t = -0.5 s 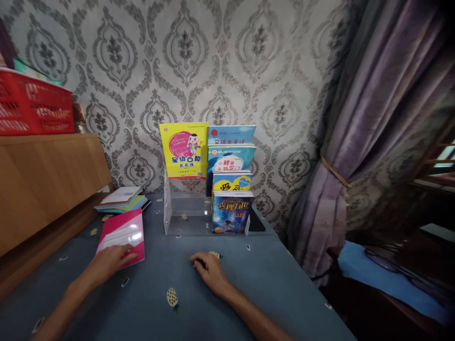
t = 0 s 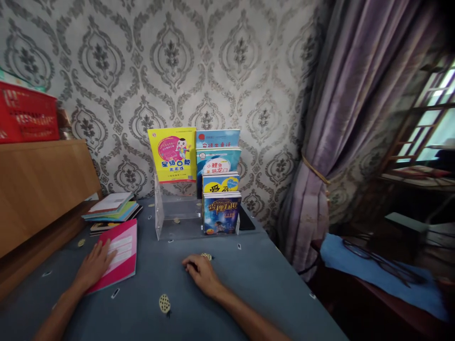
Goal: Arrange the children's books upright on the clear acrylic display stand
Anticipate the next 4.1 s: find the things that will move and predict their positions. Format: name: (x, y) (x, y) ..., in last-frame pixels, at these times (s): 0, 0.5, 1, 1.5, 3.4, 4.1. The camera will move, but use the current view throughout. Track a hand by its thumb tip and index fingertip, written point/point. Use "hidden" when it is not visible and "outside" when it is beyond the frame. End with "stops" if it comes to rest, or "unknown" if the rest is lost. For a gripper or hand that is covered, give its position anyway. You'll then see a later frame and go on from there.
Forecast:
pink book with white text panels: (114, 255) (119, 270) (125, 289) (158, 306) (171, 293) (159, 311)
right hand: (189, 267)/(181, 266) (188, 267)/(179, 266) (187, 269)/(179, 266) (185, 268)/(180, 266) (238, 189)/(240, 178) (190, 273)/(186, 265)

